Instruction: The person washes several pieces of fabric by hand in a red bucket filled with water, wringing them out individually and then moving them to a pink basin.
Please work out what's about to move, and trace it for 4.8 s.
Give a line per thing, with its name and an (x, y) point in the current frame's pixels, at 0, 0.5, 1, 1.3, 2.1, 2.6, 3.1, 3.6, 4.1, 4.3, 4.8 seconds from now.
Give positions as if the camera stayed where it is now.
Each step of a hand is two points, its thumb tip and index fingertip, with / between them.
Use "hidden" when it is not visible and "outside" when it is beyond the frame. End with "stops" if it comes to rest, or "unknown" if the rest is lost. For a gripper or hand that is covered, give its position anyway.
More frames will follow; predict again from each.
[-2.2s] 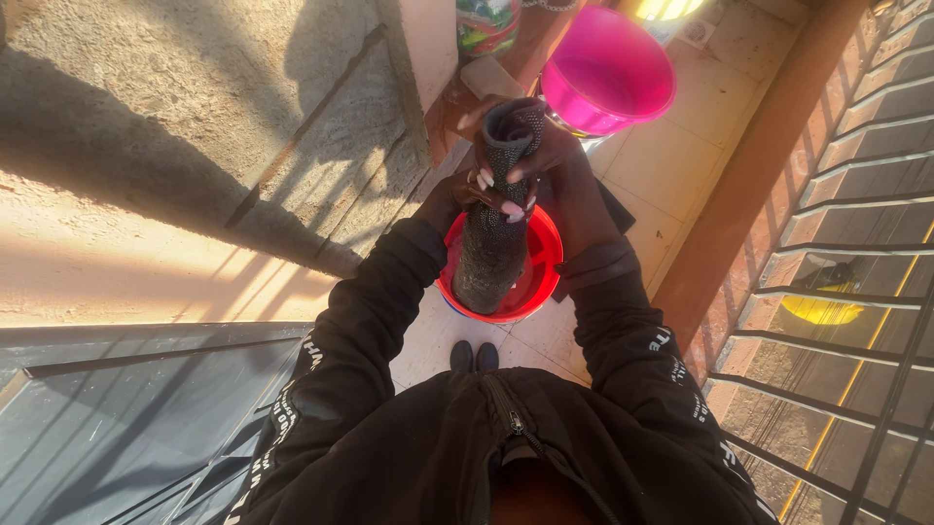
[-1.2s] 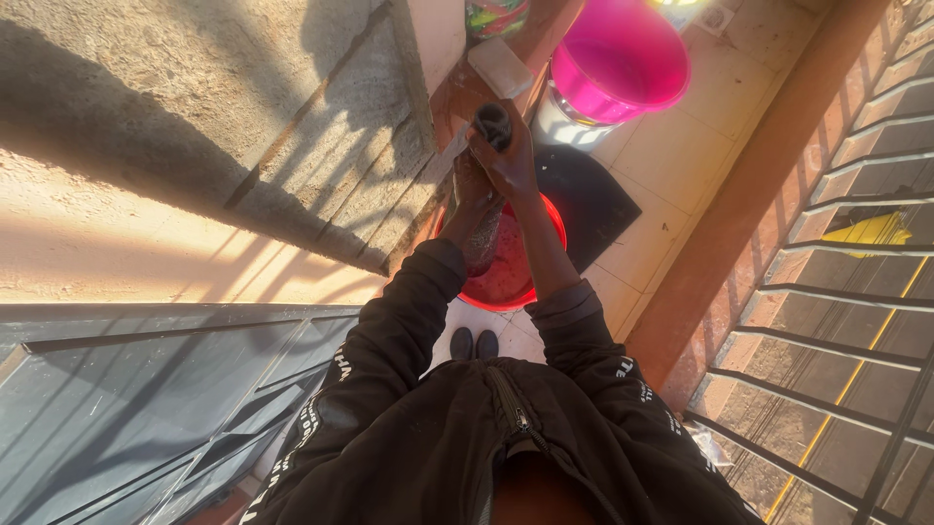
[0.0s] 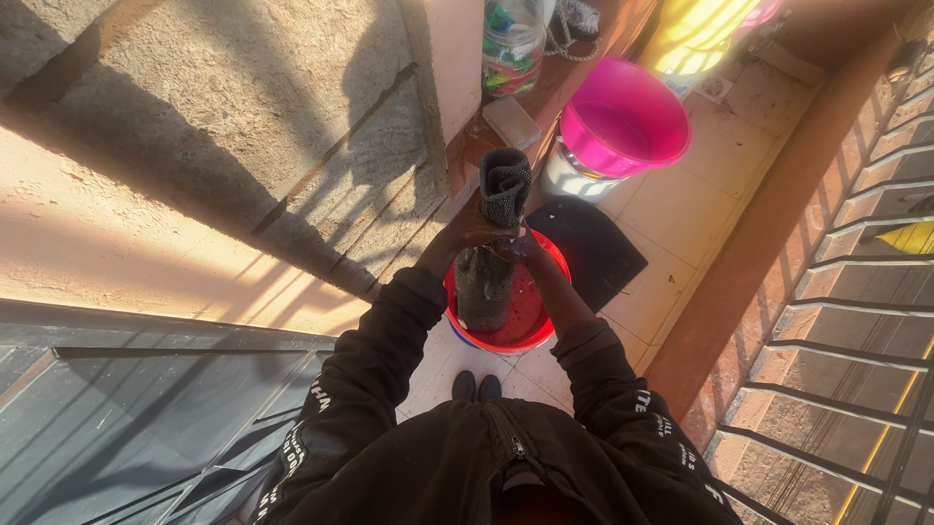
dark dotted fabric mat: (496, 233) (506, 211) (503, 198) (488, 202) (478, 181) (475, 184) (505, 186) (501, 197) (490, 206) (468, 200) (439, 201)
left hand: (519, 234)/(507, 183) (510, 257)/(507, 190) (511, 263)/(504, 198) (518, 262)/(496, 206) (502, 221)/(488, 202) (505, 216)/(486, 204) (522, 235)/(530, 216) (511, 241)/(521, 220) (518, 252)/(513, 198) (517, 247)/(515, 201) (503, 211)/(498, 202)
right hand: (490, 238)/(486, 209) (494, 229)/(491, 199) (473, 217)/(479, 197) (457, 221)/(476, 175) (460, 195)/(484, 181) (458, 271)/(493, 224) (483, 236)/(495, 223) (488, 242)/(493, 203) (498, 240)/(490, 194) (494, 242)/(488, 197) (468, 245)/(513, 200)

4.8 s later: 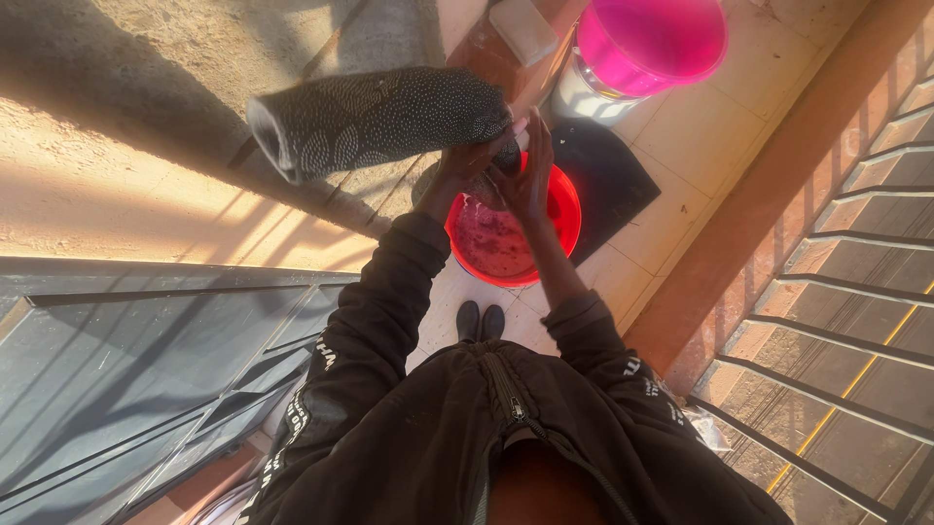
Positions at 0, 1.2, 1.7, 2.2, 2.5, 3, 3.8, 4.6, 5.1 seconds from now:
dark dotted fabric mat: (445, 114) (494, 138) (496, 126) (432, 201) (436, 198) (456, 207) (460, 242) (480, 224) (479, 224)
left hand: (517, 127)/(511, 117) (502, 209)/(512, 184) (479, 149)/(493, 141) (484, 160)/(497, 156) (481, 160)/(496, 150) (486, 175)/(512, 160) (504, 226)/(508, 226) (513, 190)/(528, 194) (507, 191)/(530, 198)
right hand: (476, 167)/(528, 114) (484, 196)/(489, 157) (497, 170)/(514, 143) (463, 177)/(478, 158) (450, 203)/(455, 160) (499, 206)/(521, 163) (495, 170)/(497, 154) (510, 176)/(518, 153) (501, 204)/(501, 188)

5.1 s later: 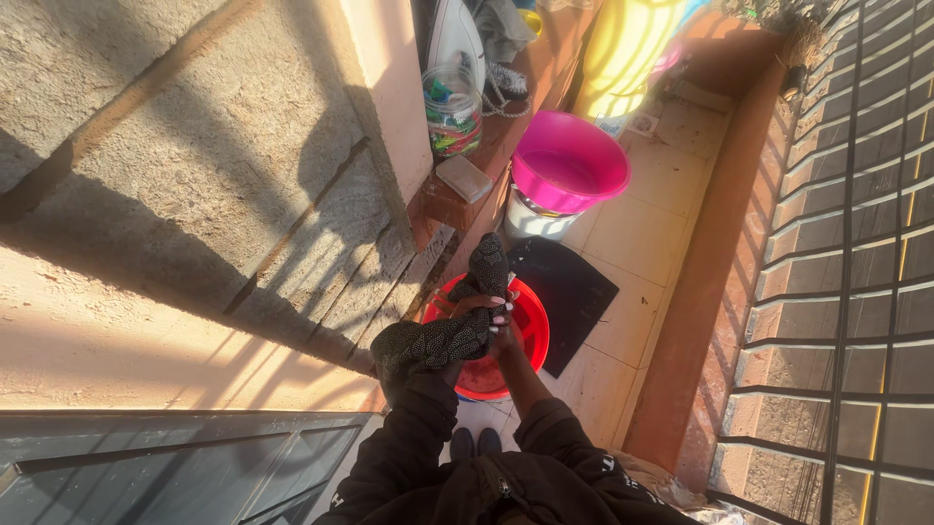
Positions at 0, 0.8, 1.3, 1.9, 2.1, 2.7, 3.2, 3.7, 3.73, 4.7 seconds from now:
dark dotted fabric mat: (460, 328) (467, 350) (447, 355) (449, 342) (444, 339) (446, 331) (437, 292) (450, 264) (453, 259) (557, 227)
left hand: (481, 296)/(501, 301) (507, 323)/(510, 323) (513, 331)/(511, 324) (507, 327)/(506, 319) (506, 325)/(505, 318) (504, 321)/(502, 314) (498, 319)/(497, 311) (491, 311)/(489, 303) (489, 310)/(487, 302) (545, 221)/(553, 206)
right hand: (478, 307)/(478, 291) (478, 288)/(482, 239) (479, 296)/(471, 275) (474, 285)/(481, 286) (469, 280)/(482, 292) (481, 281)/(489, 285) (492, 268)/(476, 260) (463, 296)/(469, 241) (465, 289)/(471, 240) (564, 257)/(609, 194)

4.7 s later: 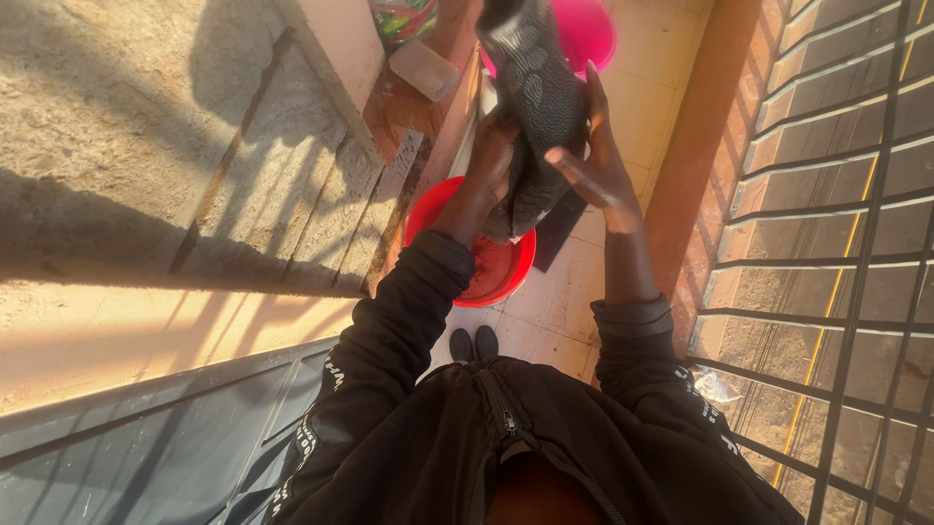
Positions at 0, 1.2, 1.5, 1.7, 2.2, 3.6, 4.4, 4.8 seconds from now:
dark dotted fabric mat: (537, 117) outside outside outside outside (528, 101) stops
left hand: (523, 110)/(531, 92) outside outside outside outside (503, 118)/(501, 122) (511, 164)/(512, 163) (524, 180)/(523, 177)
right hand: (546, 147)/(594, 66) outside outside (677, 3)/outside outside (513, 154)/(516, 137) (529, 197)/(528, 184) (537, 219)/(536, 205)

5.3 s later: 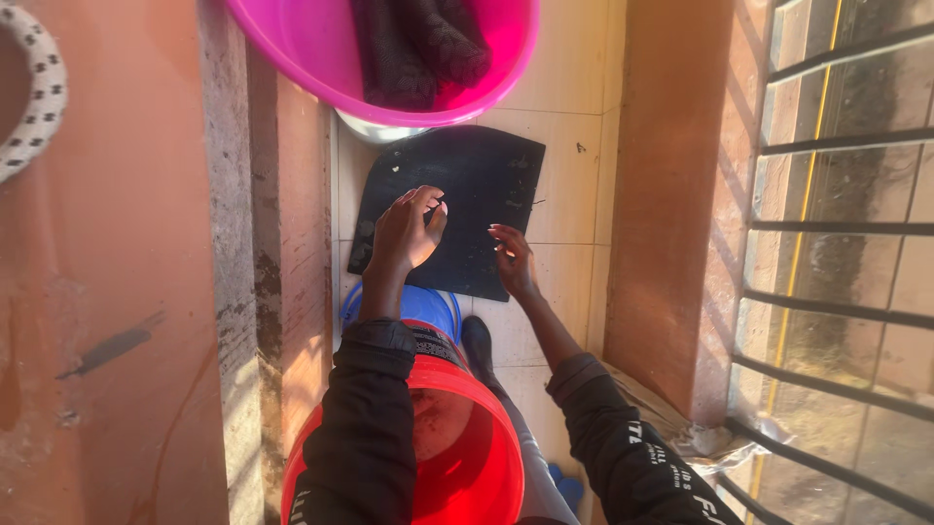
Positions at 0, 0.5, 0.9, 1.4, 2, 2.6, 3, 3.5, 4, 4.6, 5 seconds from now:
striped mat with black backing: (452, 209) (452, 209) (452, 209) (452, 209) (452, 209) (452, 209) (452, 209) (452, 209) (452, 209) (430, 147) (419, 118)
left hand: (441, 206)/(436, 195) (424, 194)/(421, 180) (350, 165)/(339, 138) (403, 184)/(411, 145) (436, 243)/(453, 220) (432, 262)/(449, 240) (429, 250)/(451, 225) (427, 245)/(449, 215) (423, 242)/(442, 208) (441, 289)/(466, 214) (453, 202)/(453, 170)
right hand: (500, 244)/(489, 229) (465, 214)/(451, 200) (382, 152)/(395, 97) (410, 189)/(428, 131) (455, 258)/(462, 219) (439, 274)/(453, 255) (446, 282)/(468, 274) (446, 285)/(468, 292) (454, 287)/(455, 301) (472, 228)/(469, 245) (471, 166)/(466, 188)

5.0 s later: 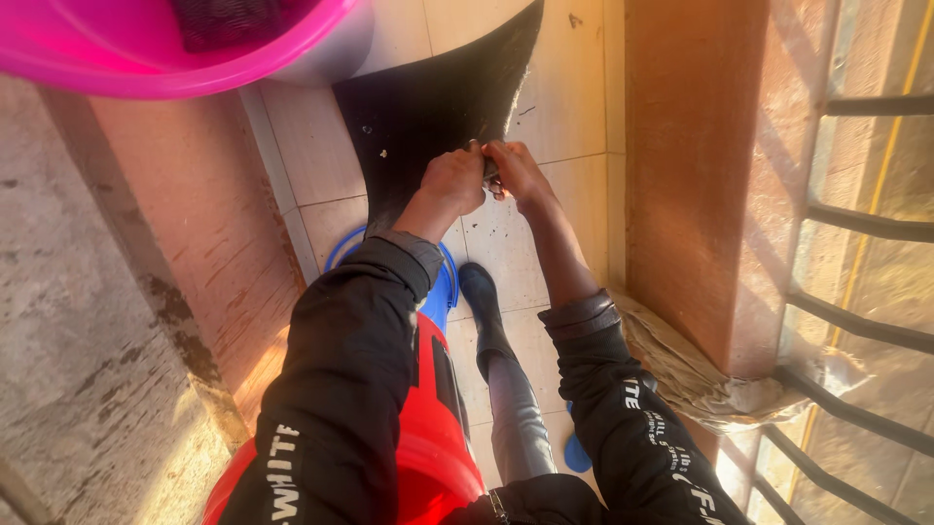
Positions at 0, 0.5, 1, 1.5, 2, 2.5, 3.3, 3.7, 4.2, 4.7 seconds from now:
striped mat with black backing: (430, 117) (457, 87) (491, 99) (501, 164) (496, 178) (515, 159) outside (393, 28) (378, 100) (297, 83)
left hand: (475, 186)/(470, 151) (496, 173)/(493, 145) (532, 193)/(503, 129) (570, 227)/(539, 168) (559, 221)/(540, 156) (541, 213)/(514, 125) (416, 103)/(379, 61) (283, 79)/(284, 62) (316, 162)/(310, 128) (305, 404)/(230, 393)
right hand: (489, 146)/(487, 171) (499, 118)/(501, 147) (545, 88)/(547, 118) (595, 124)/(595, 146) (607, 102)/(606, 121) (582, 140)/(592, 179) (346, 20)/(386, 23) (255, 47)/(297, 60) outside outside

